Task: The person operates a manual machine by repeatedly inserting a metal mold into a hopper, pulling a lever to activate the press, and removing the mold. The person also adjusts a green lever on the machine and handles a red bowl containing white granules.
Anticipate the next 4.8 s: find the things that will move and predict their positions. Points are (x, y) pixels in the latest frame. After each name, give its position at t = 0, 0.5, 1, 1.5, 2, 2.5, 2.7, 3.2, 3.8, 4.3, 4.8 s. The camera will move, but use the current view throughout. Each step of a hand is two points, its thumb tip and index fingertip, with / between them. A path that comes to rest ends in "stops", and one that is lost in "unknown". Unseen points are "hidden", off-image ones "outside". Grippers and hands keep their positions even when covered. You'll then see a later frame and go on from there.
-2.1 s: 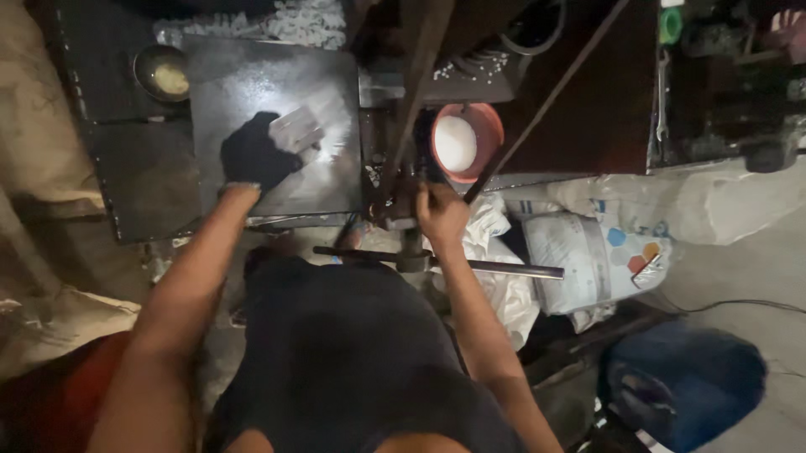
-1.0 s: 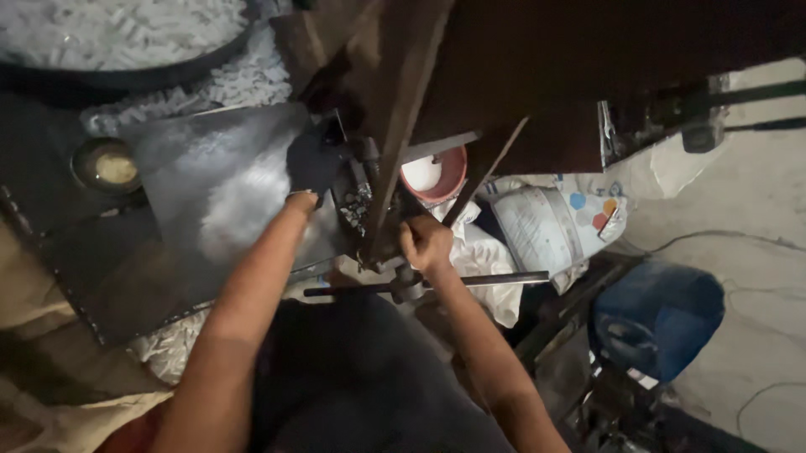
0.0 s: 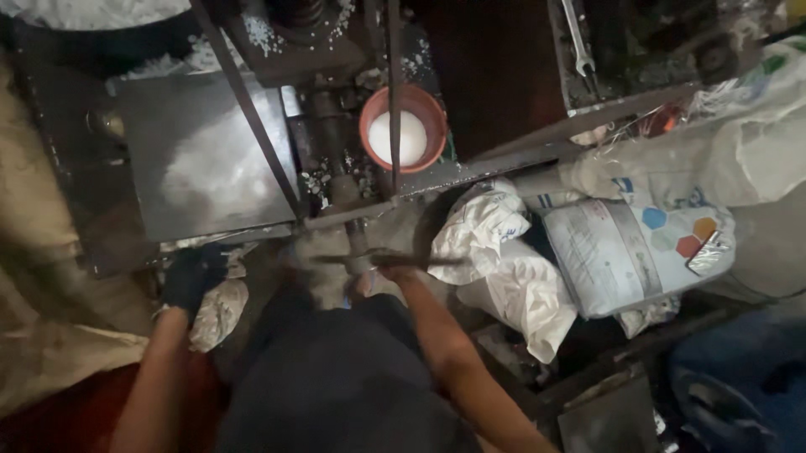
black-handled control lever: outside outside outside outside outside outside outside outside outside (761, 37) outside
left hand: (221, 256)/(220, 251) (280, 292)/(268, 282) (276, 278)/(265, 259) (277, 216)/(274, 196) (299, 175)/(306, 176) (302, 162)/(314, 171) (301, 161)/(315, 170) (301, 160)/(312, 173) (299, 165)/(308, 169) (299, 168)/(304, 161) (299, 268)/(288, 260)
right hand: (376, 255)/(378, 260) (507, 239)/(495, 226) (482, 184)/(483, 205) (485, 181)/(488, 188) outside outside outside outside outside (767, 5)/(755, 27) (804, 63)/outside

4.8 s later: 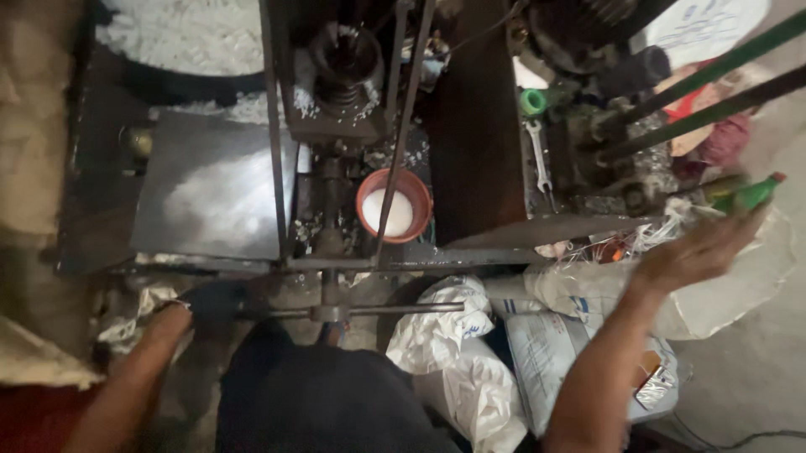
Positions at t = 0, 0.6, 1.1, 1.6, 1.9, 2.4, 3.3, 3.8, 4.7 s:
metal mold block: hidden hidden hidden hidden hidden hidden (206, 154) (204, 153) (185, 147)
steel T-bar screw handle: (330, 312) (333, 310) (329, 289) (335, 297) stops
left hand: (260, 306)/(252, 297) (230, 307)/(228, 293) (260, 303)/(264, 293) (141, 281)/(147, 279) (189, 235)/(206, 232) (302, 144)/(296, 125) (209, 177)/(179, 142) (203, 175)/(176, 142) (194, 169)/(162, 137)
right hand: (719, 225)/(739, 192) (474, 276)/(463, 288) (364, 280)/(359, 278) (169, 275)/(185, 271) (224, 212)/(224, 220) (351, 147)/(345, 144) (338, 143)/(334, 143) (333, 148)/(333, 151) (383, 145)/(392, 146)

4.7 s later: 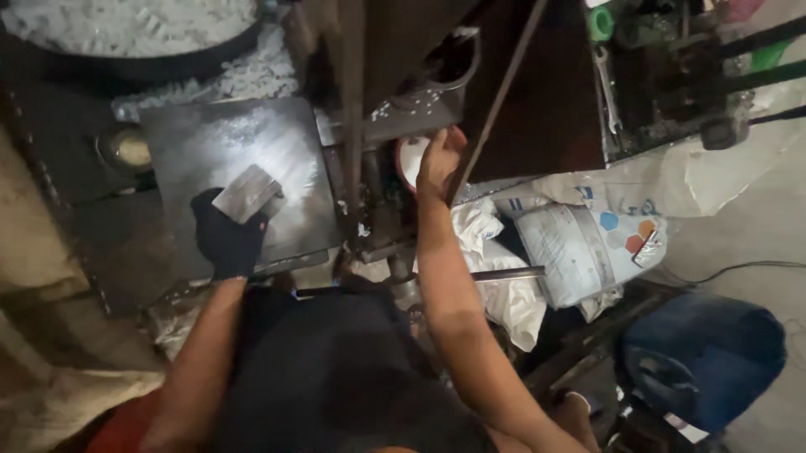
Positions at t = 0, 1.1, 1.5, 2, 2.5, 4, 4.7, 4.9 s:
metal mold block: (247, 194) (244, 193) (259, 196) (259, 196) (252, 197) (292, 206) (248, 201) (253, 204)
flat metal mold plate: hidden (280, 221) (311, 185) hidden hidden hidden hidden hidden
left hand: (260, 213)/(217, 189) (252, 273)/(245, 239) (314, 198)/(301, 179) (345, 140)/(340, 133) (269, 225)/(239, 168) (299, 226)/(300, 183) (231, 189)/(230, 189) (229, 190)/(228, 186)
right hand: (443, 130)/(448, 127) (264, 244)/(292, 184) (373, 229)/(372, 223) (399, 200)/(403, 195) (396, 199)/(398, 196) (396, 205)/(398, 199) (263, 213)/(266, 213) (277, 218)/(274, 221)

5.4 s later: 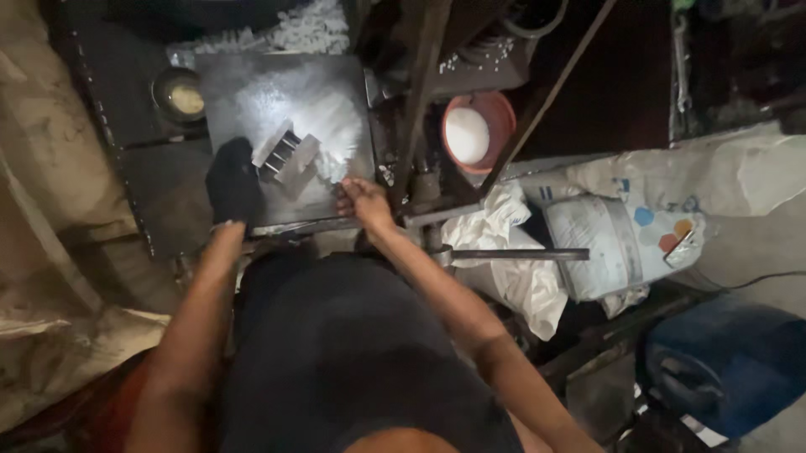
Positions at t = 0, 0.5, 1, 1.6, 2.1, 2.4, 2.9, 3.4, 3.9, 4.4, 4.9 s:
metal mold block: (285, 155) (304, 161) (296, 169) (287, 161) (287, 161) (287, 161) (301, 153) (330, 135) (370, 83) (378, 76) hidden
flat metal mold plate: hidden hidden hidden hidden (365, 140) (326, 185) (314, 163) hidden hidden hidden hidden
small white molded plastic piece: (339, 177) (280, 55) hidden hidden hidden hidden hidden hidden hidden hidden hidden
left hand: (247, 157)/(247, 143) (311, 202)/(261, 153) (300, 187)/(280, 180) (377, 117)/(371, 93) (370, 145)/(359, 128) (321, 215)/(305, 192) (306, 180)/(280, 142) (330, 169)/(309, 122) (382, 105)/(353, 65) (394, 90)/(387, 82) (336, 132)/(343, 128)
right hand: (347, 183)/(340, 188) (290, 75)/(275, 42) (311, 167)/(291, 148) (445, 174)/(449, 175) (433, 183)/(434, 179) (353, 210)/(358, 178) (319, 164)/(331, 143) (438, 185)/(441, 177) (442, 171)/(445, 168) (448, 169)/(450, 166) (464, 224)/(470, 219)

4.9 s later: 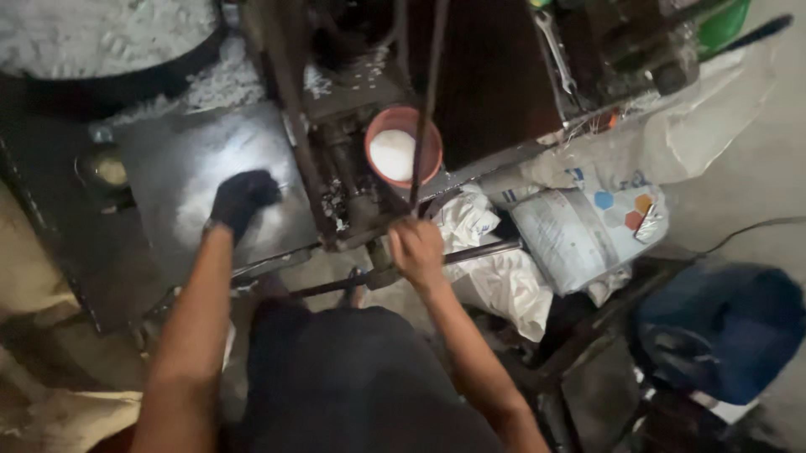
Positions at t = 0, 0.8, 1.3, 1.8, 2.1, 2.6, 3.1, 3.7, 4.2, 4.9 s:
steel T-bar screw handle: (383, 276) (384, 287) (385, 281) (407, 272) (404, 284) stops
black-handled control lever: (759, 33) (759, 33) (759, 33) (759, 33) (759, 33) outside (730, 15) (741, 9) (742, 11) (746, 82)
left hand: (259, 177)/(266, 172) (311, 301)/(321, 293) (293, 321)/(301, 307) (348, 233)/(336, 205) (359, 207)/(355, 198) (346, 210)/(353, 208) (355, 209)/(358, 210) (353, 205)/(359, 213) (354, 206)/(358, 209) (352, 211)/(352, 208)
right hand: (391, 230)/(395, 224) (466, 262)/(445, 256) (520, 192)/(512, 214) (518, 189)/(508, 199) (698, 131)/(707, 121) outside outside outside outside (784, 57)/(766, 76)

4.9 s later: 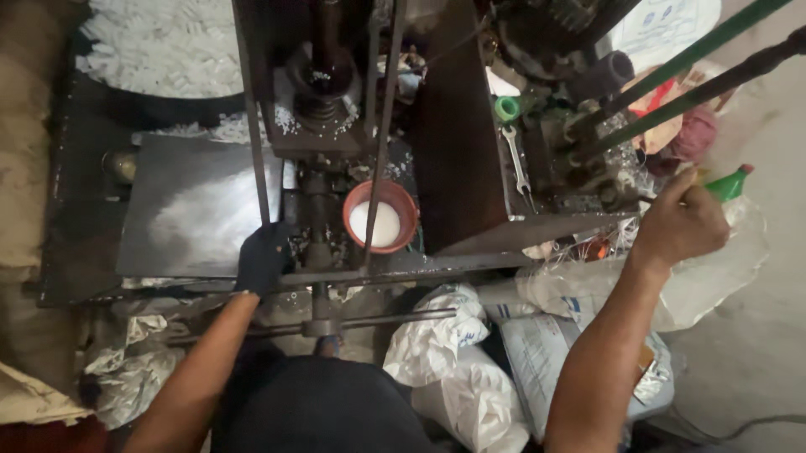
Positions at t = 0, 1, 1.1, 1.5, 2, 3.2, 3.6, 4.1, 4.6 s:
metal mold block: hidden hidden hidden hidden hidden hidden (210, 174) (196, 182) (190, 178)
steel T-bar screw handle: (321, 327) (333, 322) (332, 318) (311, 302) (329, 322) (317, 299) stops
black-handled control lever: (686, 208) hidden hidden hidden hidden hidden hidden (678, 156) (678, 156)
left hand: (288, 228)/(294, 229) (230, 329)/(225, 328) (233, 324)/(227, 326) (240, 325)/(241, 321) (188, 228)/(201, 229) (279, 170)/(267, 148) (216, 197)/(190, 165) (197, 197)/(173, 165) (190, 192)/(166, 165)
right hand: (695, 178)/(683, 193) (474, 281)/(466, 292) (478, 281)/(465, 291) (359, 281)/(337, 302) (189, 308)/(202, 312) (327, 171)/(327, 170) (331, 167)/(338, 171) (329, 170)/(336, 162) (384, 181)/(383, 187)

